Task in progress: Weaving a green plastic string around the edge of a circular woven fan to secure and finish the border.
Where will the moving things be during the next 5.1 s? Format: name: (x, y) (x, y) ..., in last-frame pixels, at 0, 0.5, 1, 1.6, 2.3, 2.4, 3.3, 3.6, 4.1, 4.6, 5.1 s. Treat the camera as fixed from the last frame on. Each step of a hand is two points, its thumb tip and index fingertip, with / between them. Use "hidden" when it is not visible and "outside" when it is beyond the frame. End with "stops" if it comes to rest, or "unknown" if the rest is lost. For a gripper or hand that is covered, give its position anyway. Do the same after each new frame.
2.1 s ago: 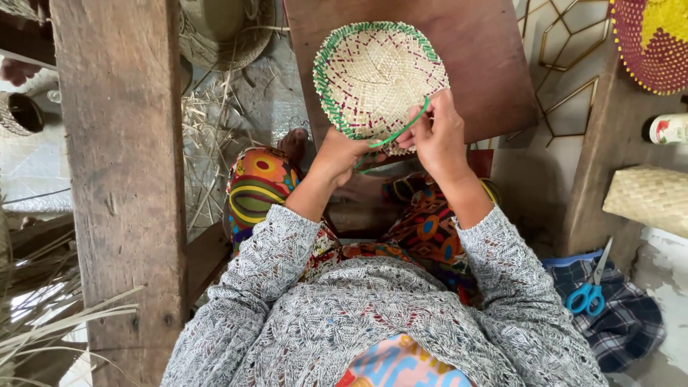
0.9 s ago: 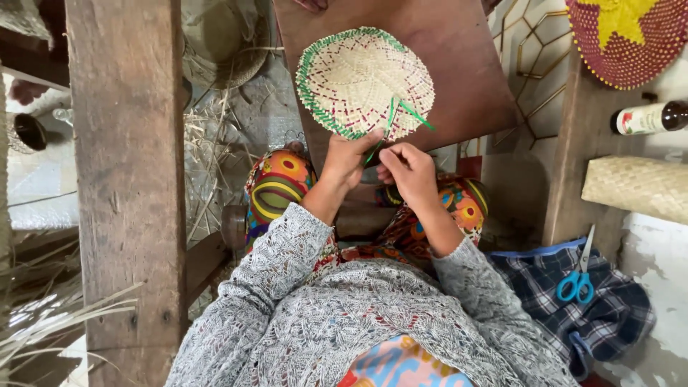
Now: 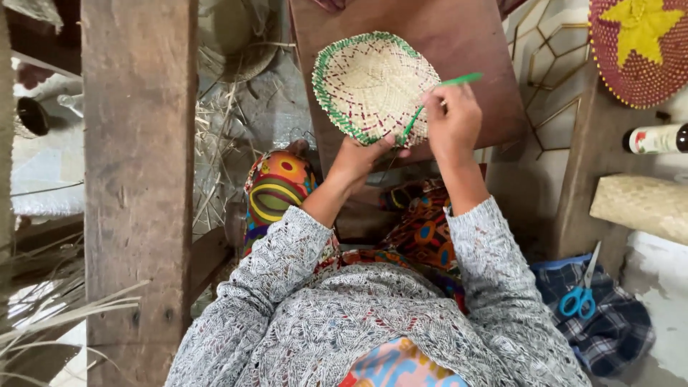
round woven straw fan: (376, 89) (381, 86) (367, 88) (381, 87) (385, 83) (383, 83) (376, 79) (375, 83) (362, 87) (341, 85) (332, 90)
green plastic string: (428, 99) (439, 81) (425, 66) (438, 85) (433, 76) (432, 75) (435, 67) (441, 59) (410, 72) (386, 101) (383, 99)
left hand: (402, 134)/(393, 126) (392, 141)/(392, 145) (402, 144)/(399, 137) (386, 138)/(384, 155) (401, 138)/(408, 146) (400, 137)/(401, 143) (403, 137)/(407, 151) (401, 137)/(404, 153) (402, 143)/(392, 138) (376, 135)/(384, 139) (369, 143)/(375, 146)
right hand: (421, 95)/(427, 106) (403, 158)/(397, 145) (400, 145)/(400, 142) (409, 126)/(415, 119) (416, 88)/(429, 96) (417, 85)/(428, 91) (420, 75)/(429, 80) (415, 75)/(430, 67) (385, 164)/(385, 175) (367, 209)/(372, 206) (362, 211)/(356, 204)

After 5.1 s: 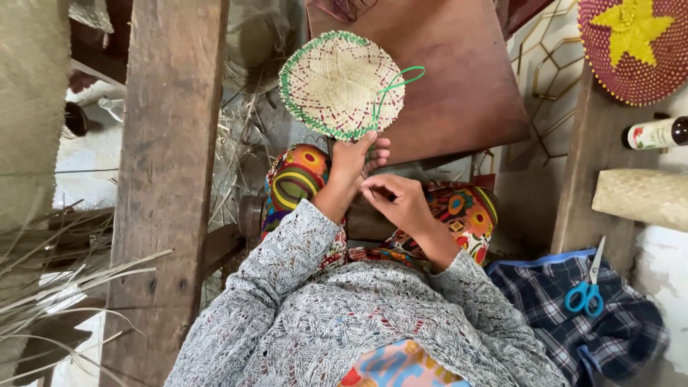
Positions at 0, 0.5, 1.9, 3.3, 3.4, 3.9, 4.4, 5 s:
round woven straw fan: (342, 85) (348, 95) (361, 93) (371, 92) stops
green plastic string: (387, 90) (387, 104) (369, 184) (365, 189) (364, 189) (362, 186) (362, 186) (367, 183)
left hand: (375, 135)/(380, 139) (376, 143)/(383, 144) (388, 138)/(386, 139) (392, 137)/(392, 137) (392, 137)/(391, 136) (388, 135)/(389, 136) (390, 135)/(391, 136) (394, 136)/(394, 135)
right hand: (366, 192)/(360, 184) (367, 183)/(359, 179) (389, 172)/(392, 163) (380, 190)/(386, 181) (381, 189)/(386, 180) (379, 188)/(384, 178) (378, 183)/(384, 173) (378, 175)/(382, 165)

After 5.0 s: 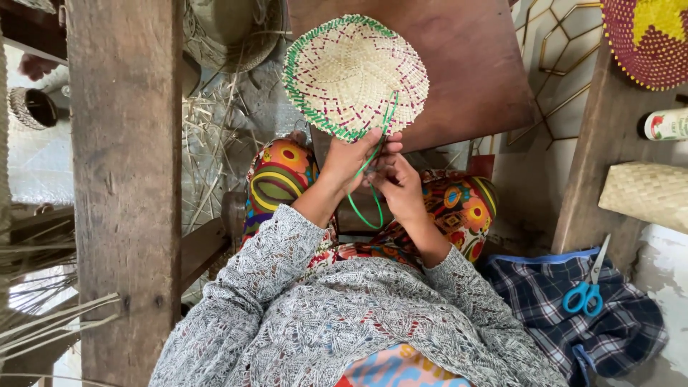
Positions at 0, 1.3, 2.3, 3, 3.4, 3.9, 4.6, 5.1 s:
green plastic string: (356, 183) (366, 181) (374, 177) (376, 169) (362, 201) (396, 209) (371, 226) (382, 216)
left hand: (384, 132)/(384, 129) (392, 138)/(379, 135) (386, 138)/(377, 133) (388, 143)/(374, 134) (391, 137)/(378, 122) (388, 145)/(383, 141) (380, 137)/(371, 131) (379, 137)/(361, 129)
right hand: (367, 174)/(372, 163) (374, 167)/(378, 154) (379, 163)/(384, 159) (373, 162)/(362, 174) (373, 212)/(375, 216) (392, 135)/(399, 139) (383, 132)/(384, 132) (391, 133)/(387, 133)

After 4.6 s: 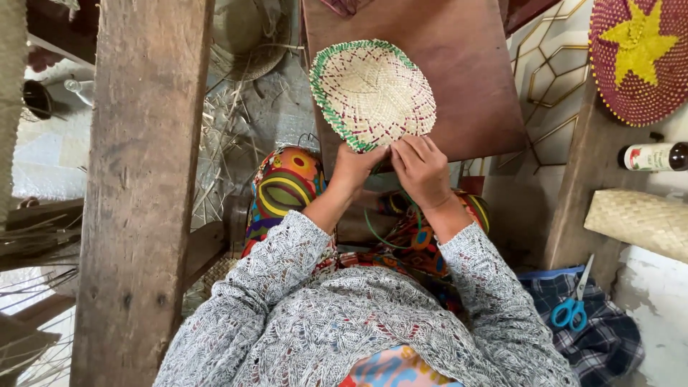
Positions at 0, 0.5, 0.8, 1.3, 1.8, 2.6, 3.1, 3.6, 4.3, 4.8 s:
green plastic string: (378, 233) (390, 224) (367, 211) (381, 185) (377, 188) (367, 192) (397, 218) (377, 165) (365, 164) (414, 108)
left hand: (388, 150)/(378, 143) (387, 149)/(370, 141) (389, 140)/(374, 129) (392, 140)/(376, 126) (391, 138)/(378, 122) (385, 139)/(373, 132) (385, 145)/(378, 145) (393, 144)/(387, 136) (379, 147)/(376, 146) (377, 142)/(380, 153)
right hand: (395, 145)/(396, 144) (402, 146)/(399, 145) (411, 166)/(412, 170) (358, 192)/(361, 198) (353, 197)/(359, 202) (366, 195)/(368, 200) (401, 133)/(400, 128) (428, 117)/(431, 114) (407, 139)/(412, 137) (453, 71)/(473, 72)

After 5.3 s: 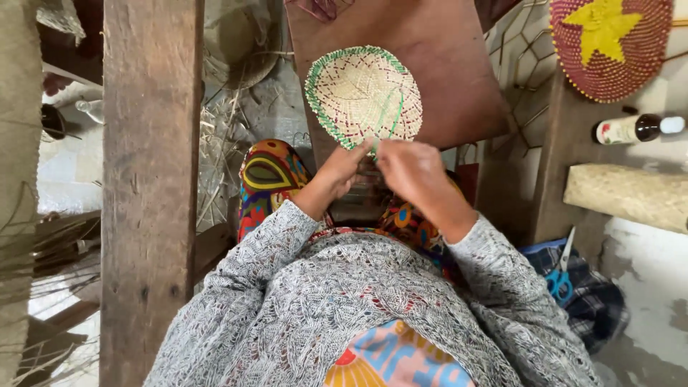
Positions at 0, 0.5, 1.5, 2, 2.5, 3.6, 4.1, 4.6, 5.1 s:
round woven straw fan: (363, 99) (366, 101) (371, 105) (370, 110) (380, 108) (371, 108) (372, 107) (366, 104) (366, 105)
green plastic string: (393, 108) (414, 110) (416, 96) (410, 83) (412, 74) (420, 75) stops
left hand: (374, 140)/(370, 139) (392, 150)/(385, 152) (382, 160)/(382, 160) (383, 166)/(380, 162) (387, 165)/(387, 166) (383, 165)/(388, 173) (385, 166)/(387, 171) (378, 164)/(375, 167) (381, 162)/(378, 165)
right hand: (380, 155)/(385, 161) (394, 153)/(403, 156) (409, 123)/(410, 122) (412, 102)/(414, 86) (413, 102)/(420, 91) (412, 88)/(424, 104) (418, 80)/(427, 95) (433, 130)/(436, 130) (434, 132)/(432, 127)

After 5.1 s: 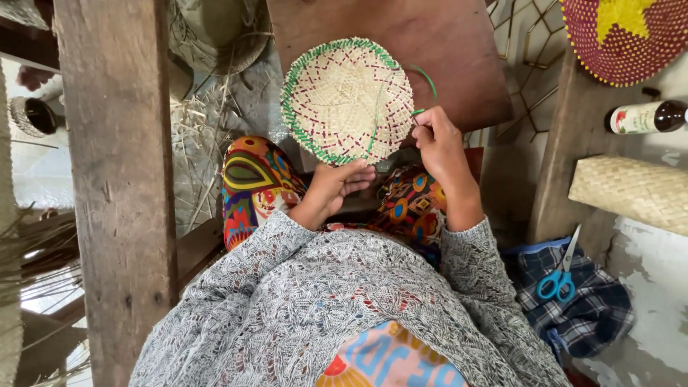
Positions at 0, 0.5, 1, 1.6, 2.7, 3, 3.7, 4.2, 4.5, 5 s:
round woven straw fan: (347, 102) (346, 102) (346, 99) (348, 101) (350, 101) (354, 103) (343, 86) (337, 78) stops
green plastic string: (409, 70) (435, 79) (432, 86) (419, 87) (405, 97) (408, 100) (418, 74) (379, 81) (377, 83) (376, 73)
left hand: (366, 163)/(363, 166) (366, 167)/(363, 164) (363, 166)/(362, 161) (364, 168)/(363, 160) (356, 156)/(358, 157) (356, 156)/(358, 155) (372, 143)/(369, 138) (362, 128)/(374, 134) (363, 132)/(364, 140) (361, 127)/(365, 136)
right hand: (422, 129)/(420, 123) (449, 112)/(448, 117) (405, 117)/(408, 120) (404, 117)/(407, 117) (385, 125)/(391, 123) (382, 132)/(391, 132) (368, 161)/(366, 168) (366, 174)/(365, 173) (366, 154)/(360, 150) (360, 159)/(354, 159)

